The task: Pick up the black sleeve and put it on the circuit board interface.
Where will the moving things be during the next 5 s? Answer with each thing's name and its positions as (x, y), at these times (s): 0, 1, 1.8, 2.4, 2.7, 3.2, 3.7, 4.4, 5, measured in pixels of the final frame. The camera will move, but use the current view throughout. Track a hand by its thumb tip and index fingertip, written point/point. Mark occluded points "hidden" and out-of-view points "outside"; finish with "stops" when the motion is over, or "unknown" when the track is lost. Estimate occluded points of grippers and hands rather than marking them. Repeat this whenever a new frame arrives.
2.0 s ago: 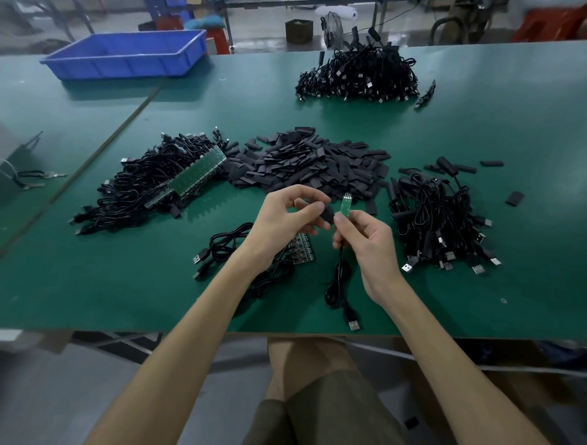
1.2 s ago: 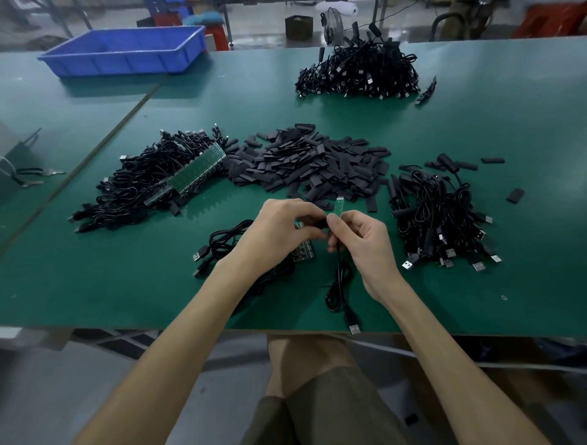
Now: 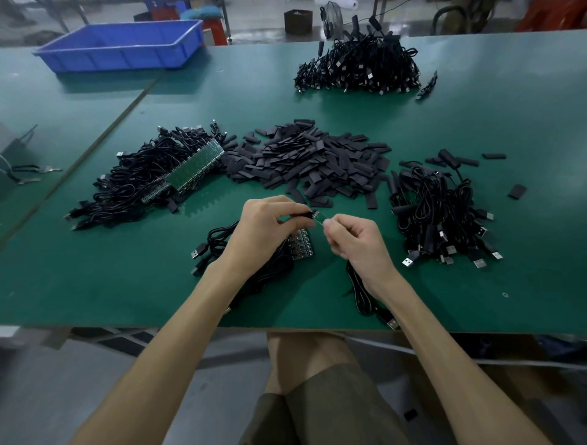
flat black sleeve: (305, 216) (308, 226) (308, 224) (307, 224) (308, 221) (305, 224) (306, 229) (305, 237) (304, 235)
left hand: (310, 222)/(309, 213) (305, 230)/(308, 217) (301, 228)/(306, 216) (302, 227)/(308, 215) (305, 224)/(310, 212) (303, 230)/(309, 219) (301, 230)/(308, 219) (291, 232)/(308, 227) (291, 236)/(309, 229)
right hand: (324, 221)/(335, 245) (321, 226)/(339, 248) (323, 223)/(338, 245) (323, 222)/(337, 244) (327, 225)/(340, 247) (326, 228)/(344, 250) (315, 229)/(321, 254) (307, 231)/(304, 252) (302, 239)/(307, 264)

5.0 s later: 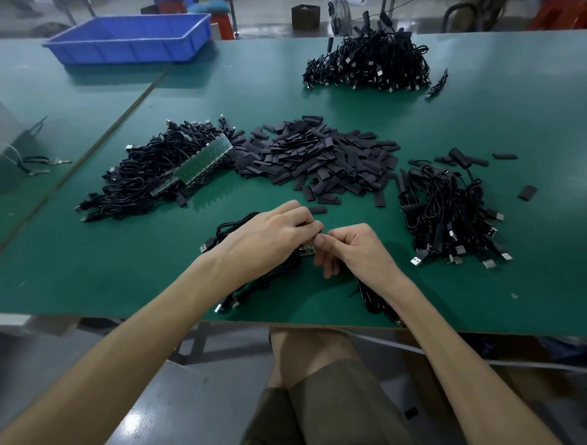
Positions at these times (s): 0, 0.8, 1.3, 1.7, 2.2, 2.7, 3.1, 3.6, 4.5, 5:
black USB cable with small circuit board: (368, 294) (356, 285) (359, 285) (357, 285) (363, 283) (364, 282) (363, 282) (362, 262) (446, 217) hidden
flat black sleeve: (314, 231) (314, 228) (314, 230) (314, 229) (312, 227) (321, 230) (319, 228) (357, 188) (440, 152) (432, 153)
left hand: (301, 232)/(319, 224) (308, 233)/(313, 221) (311, 233)/(311, 222) (308, 232)/(313, 226) (298, 235)/(307, 217) (305, 242)/(314, 230) (308, 242)/(314, 234) (348, 230)/(341, 231) (467, 201)/(430, 206) (388, 174)/(378, 173)
right hand: (312, 234)/(316, 259) (323, 227)/(319, 249) (322, 229)/(320, 252) (322, 227)/(317, 250) (327, 221)/(324, 246) (326, 224)/(324, 247) (327, 222)/(323, 244) (360, 199)/(344, 209) (364, 204)/(348, 210) (352, 210)/(345, 220)

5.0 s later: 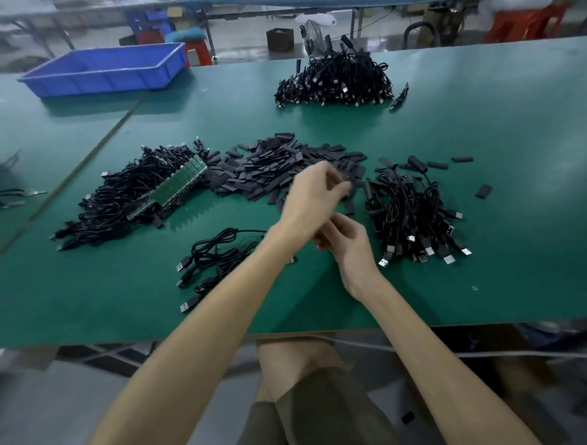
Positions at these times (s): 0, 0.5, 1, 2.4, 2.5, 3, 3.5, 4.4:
circuit board panel with bunch of black cables: (229, 266) (245, 273) (252, 272) (247, 274) (176, 273) stops
black USB cable with small circuit board: (206, 248) (208, 246) (210, 245) (287, 198) (292, 206) (325, 233) (322, 235) (319, 242)
left hand: (349, 184)/(340, 183) (282, 233)/(274, 236) (294, 227)/(294, 226) (302, 174)/(303, 171) (306, 166)/(311, 167) (310, 210)/(318, 215) (304, 235)/(301, 223) (294, 225)/(287, 219)
right hand: (319, 220)/(312, 230) (304, 228)/(301, 224) (291, 239)/(300, 236) (274, 251)/(283, 230) (276, 242)/(290, 214) (331, 202)/(314, 196) (317, 207)/(302, 226) (313, 217)/(302, 224)

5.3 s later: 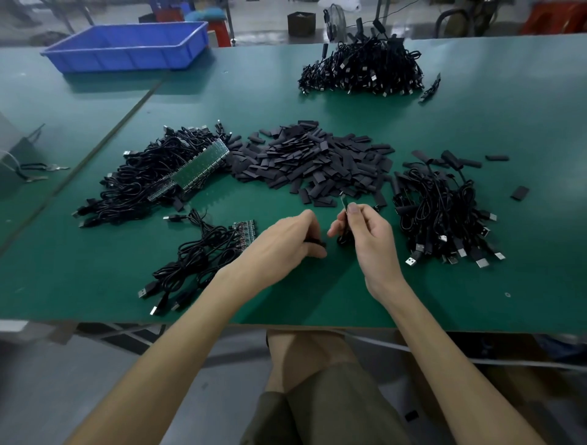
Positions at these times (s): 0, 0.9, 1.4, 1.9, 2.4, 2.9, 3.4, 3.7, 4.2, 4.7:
flat black sleeve: (316, 242) (303, 224) (303, 230) (305, 230) (304, 230) (303, 232) (308, 233) (301, 225) (307, 238) (300, 236)
left hand: (323, 250)/(312, 238) (300, 230)/(307, 225) (296, 232)/(309, 223) (307, 233)/(312, 221) (305, 235)/(307, 222) (299, 234)/(307, 224) (309, 237)/(315, 226) (302, 227)/(305, 219) (304, 243)/(311, 239) (298, 242)/(306, 236)
right hand: (350, 205)/(338, 221) (325, 224)/(327, 240) (321, 227)/(324, 242) (322, 223)/(325, 238) (321, 224)/(323, 240) (320, 225)/(321, 241) (317, 226)/(315, 241) (313, 230)/(311, 226) (312, 243)/(316, 239) (313, 238)/(310, 233)

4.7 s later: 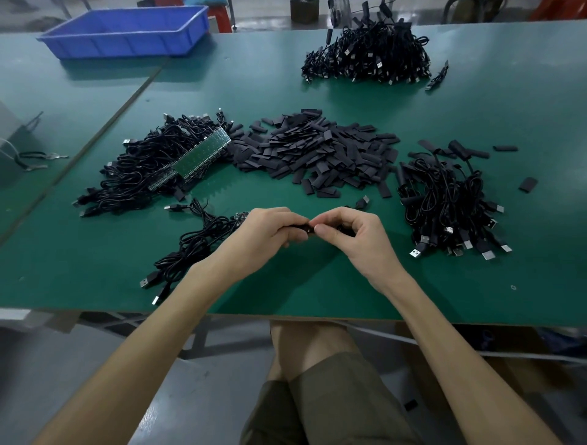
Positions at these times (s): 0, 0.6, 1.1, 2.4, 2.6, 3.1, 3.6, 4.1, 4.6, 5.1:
black USB cable with small circuit board: (347, 229) (346, 228) (347, 228) (348, 228) (348, 229) (347, 227) (335, 233) (326, 225) (338, 217) (351, 209)
flat black sleeve: (303, 228) (307, 228) (312, 226) (309, 227) (310, 227) (314, 222) (313, 219) (298, 190) (334, 151) (330, 154)
left hand: (301, 234)/(309, 228) (307, 232)/(313, 225) (309, 231)/(316, 222) (309, 230)/(318, 226) (309, 232)/(319, 228) (309, 224)/(316, 218) (298, 214)/(317, 214) (308, 192)/(324, 201) (336, 174)/(339, 166) (327, 171)/(334, 179)
right hand: (316, 230)/(314, 224) (316, 231)/(318, 225) (319, 228)/(319, 223) (318, 229)/(320, 223) (318, 229)/(319, 223) (320, 225)/(321, 219) (326, 221)/(327, 217) (336, 207)/(341, 201) (343, 195)/(329, 223) (369, 185)/(336, 208)

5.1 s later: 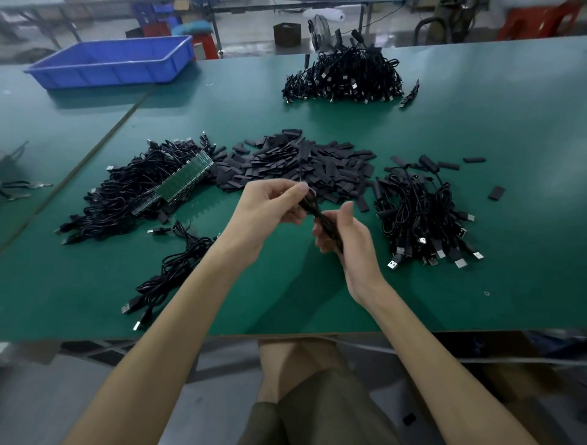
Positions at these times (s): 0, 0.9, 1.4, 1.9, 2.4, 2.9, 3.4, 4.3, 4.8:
circuit board panel with bunch of black cables: (176, 271) (176, 271) (203, 272) (249, 269) (266, 276) (275, 280) (280, 261) (235, 260) (235, 260)
black USB cable with small circuit board: (327, 226) (404, 204) hidden hidden hidden hidden hidden hidden hidden
black USB cable with small circuit board: hidden hidden hidden hidden (227, 250) (232, 249) (276, 245) (340, 264) (331, 269)
left hand: (302, 190)/(309, 198) (373, 176)/(383, 175) (235, 245)/(222, 235) (293, 232)/(288, 228) (302, 233)/(303, 232) (292, 234)/(295, 236) (271, 210)/(278, 211) (318, 199)/(321, 200) (310, 203)/(312, 209)
right hand: (342, 203)/(314, 225) (315, 231)/(315, 237) (312, 227)/(306, 234) (294, 240)/(293, 234) (301, 242)/(306, 253) (302, 244)/(313, 255) (301, 238)/(307, 250) (336, 205)/(312, 210) (319, 223)/(315, 220)

